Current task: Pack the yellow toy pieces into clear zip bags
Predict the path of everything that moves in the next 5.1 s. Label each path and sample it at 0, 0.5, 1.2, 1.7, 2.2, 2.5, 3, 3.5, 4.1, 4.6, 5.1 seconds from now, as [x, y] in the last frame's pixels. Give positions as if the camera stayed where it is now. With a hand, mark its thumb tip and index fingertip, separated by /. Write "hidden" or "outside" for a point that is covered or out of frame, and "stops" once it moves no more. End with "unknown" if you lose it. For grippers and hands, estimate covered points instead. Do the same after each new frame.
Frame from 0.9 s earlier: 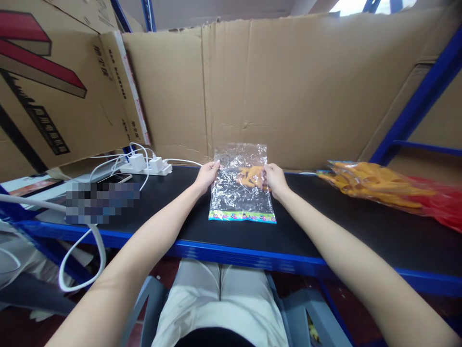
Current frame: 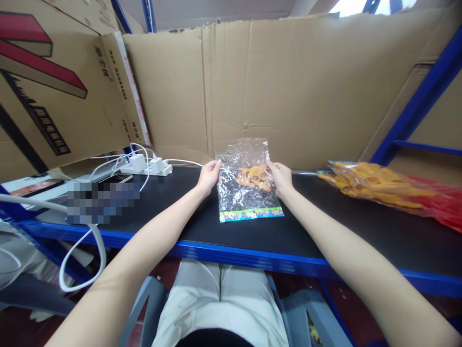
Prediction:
clear zip bag with colorful header: [247, 182] [247, 179] [235, 177] [227, 173] [234, 167] [245, 151] [239, 136] [191, 153] [184, 162] [183, 164] [183, 165]
left hand: [222, 160]/[223, 169] [213, 156]/[215, 163] [208, 156]/[210, 165] [200, 154]/[203, 161] [205, 154]/[198, 149] [252, 195]/[257, 168] [222, 173]/[236, 158] [186, 174]/[193, 169] [194, 173]/[187, 170] unknown
right hand: [267, 158]/[268, 168] [268, 157]/[269, 164] [254, 166]/[257, 174] [249, 171]/[252, 179] [255, 167]/[256, 169] [263, 160]/[261, 161] [256, 166]/[255, 157] [241, 194]/[238, 185] [241, 194]/[237, 188] [241, 194]/[239, 187] [243, 190]/[242, 185]

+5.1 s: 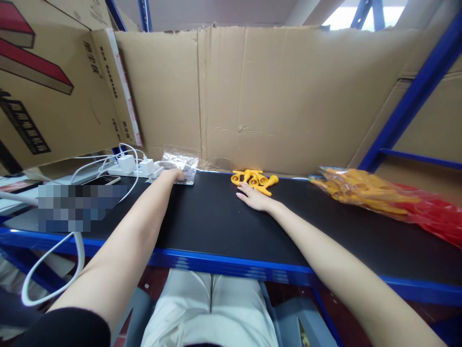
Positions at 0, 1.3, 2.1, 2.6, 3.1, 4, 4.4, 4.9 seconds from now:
clear zip bag with colorful header: [362, 184] [362, 184] hidden hidden hidden [249, 172] [238, 175] [238, 172]
bunch of yellow toy pieces: [362, 183] [362, 183] hidden hidden hidden [245, 171] [237, 174] [238, 176]
left hand: [187, 176]/[181, 174] [199, 181]/[199, 180] [211, 185]/[215, 182] [205, 185]/[206, 183] [210, 182]/[212, 176] [215, 177]/[227, 163] [215, 175]/[221, 171] [221, 171]/[220, 175]
right hand: [236, 194]/[235, 189] [293, 166]/[288, 166] unknown

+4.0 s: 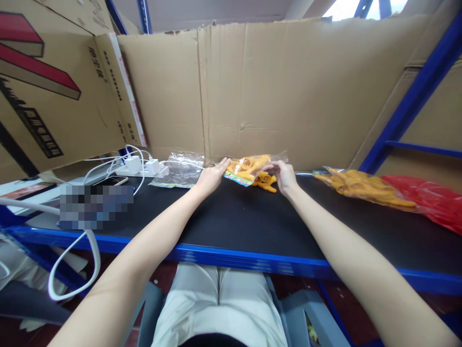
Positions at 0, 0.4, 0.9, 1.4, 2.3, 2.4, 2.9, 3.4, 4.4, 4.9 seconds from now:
clear zip bag with colorful header: [253, 169] [242, 171] [242, 168] [246, 160] [245, 159] [243, 159] [250, 146] [238, 156] [242, 177] [241, 184]
bunch of yellow toy pieces: [249, 168] [241, 171] [242, 172] [246, 164] [247, 171] [247, 171] [249, 181] stops
left hand: [219, 174]/[231, 160] [219, 173]/[225, 168] [224, 169]/[224, 173] [229, 162]/[228, 160] [233, 169]/[232, 162] [233, 167]/[234, 163] [233, 156]/[236, 149] [215, 152]/[213, 145] [221, 156]/[220, 163] [217, 152]/[213, 166]
right hand: [272, 162]/[266, 167] [248, 184]/[247, 162] [259, 166]/[255, 168] [265, 154]/[263, 152] [267, 153]/[261, 152] [267, 153]/[261, 151] [277, 145]/[267, 136] [274, 149]/[260, 161] [267, 154]/[264, 163] [264, 156]/[259, 162]

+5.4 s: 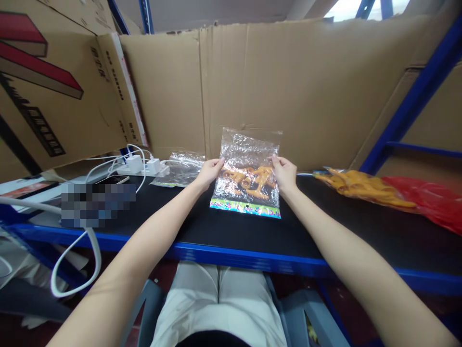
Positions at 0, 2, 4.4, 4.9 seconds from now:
clear zip bag with colorful header: [248, 175] [180, 170] stops
clear zip bag with colorful header: [363, 186] [363, 186] [364, 186] [353, 183]
left hand: [226, 159]/[220, 171] [199, 187]/[201, 178] [203, 186]/[206, 178] [201, 185]/[203, 180]

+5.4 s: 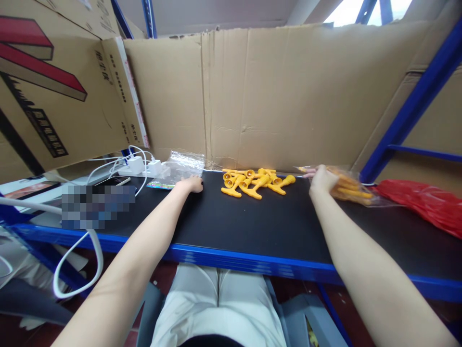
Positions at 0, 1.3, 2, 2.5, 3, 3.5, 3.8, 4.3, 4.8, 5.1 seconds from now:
clear zip bag with colorful header: [341, 182] hidden [257, 169] [249, 166] [242, 168] [242, 170] [244, 167] [247, 163] [247, 160] [248, 156]
bunch of yellow toy pieces: [344, 184] hidden [249, 168] [246, 164] [241, 169] [244, 172] [243, 172] [245, 171] [243, 178] [243, 178]
left hand: [202, 187]/[204, 181] [198, 188]/[202, 182] [232, 183]/[234, 165] [221, 173]/[230, 157] [224, 173]/[229, 174] [227, 175]/[226, 172] [221, 171]/[225, 169] [231, 169]/[229, 165] [229, 167]/[232, 162] [230, 164]/[232, 153]

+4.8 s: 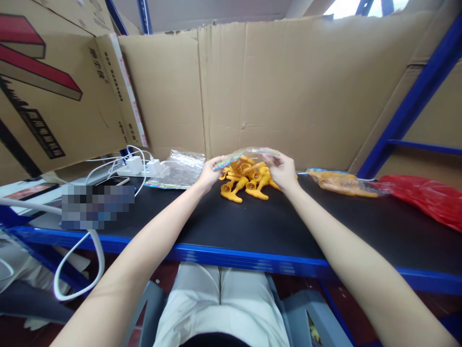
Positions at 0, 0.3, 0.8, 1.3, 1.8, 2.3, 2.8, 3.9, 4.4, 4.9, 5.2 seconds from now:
clear zip bag with colorful header: [247, 157] [248, 153] [243, 152] [241, 166] [245, 176] [244, 178] [240, 177] [230, 174] [222, 164] stops
left hand: [229, 165]/[232, 160] [230, 163]/[232, 151] [215, 145]/[221, 142] [218, 155]/[218, 157] [228, 157]/[220, 167] [224, 154]/[223, 166] [219, 155]/[216, 168] [197, 149]/[200, 162] [185, 154]/[193, 158] stops
right hand: [264, 156]/[260, 154] [271, 151]/[263, 147] [287, 145]/[268, 150] [265, 156]/[262, 161] [264, 159]/[266, 161] [272, 154]/[268, 161] [264, 159]/[263, 164] [252, 167]/[253, 176] [257, 163]/[257, 176] [240, 181]/[240, 185] [239, 183]/[242, 193]

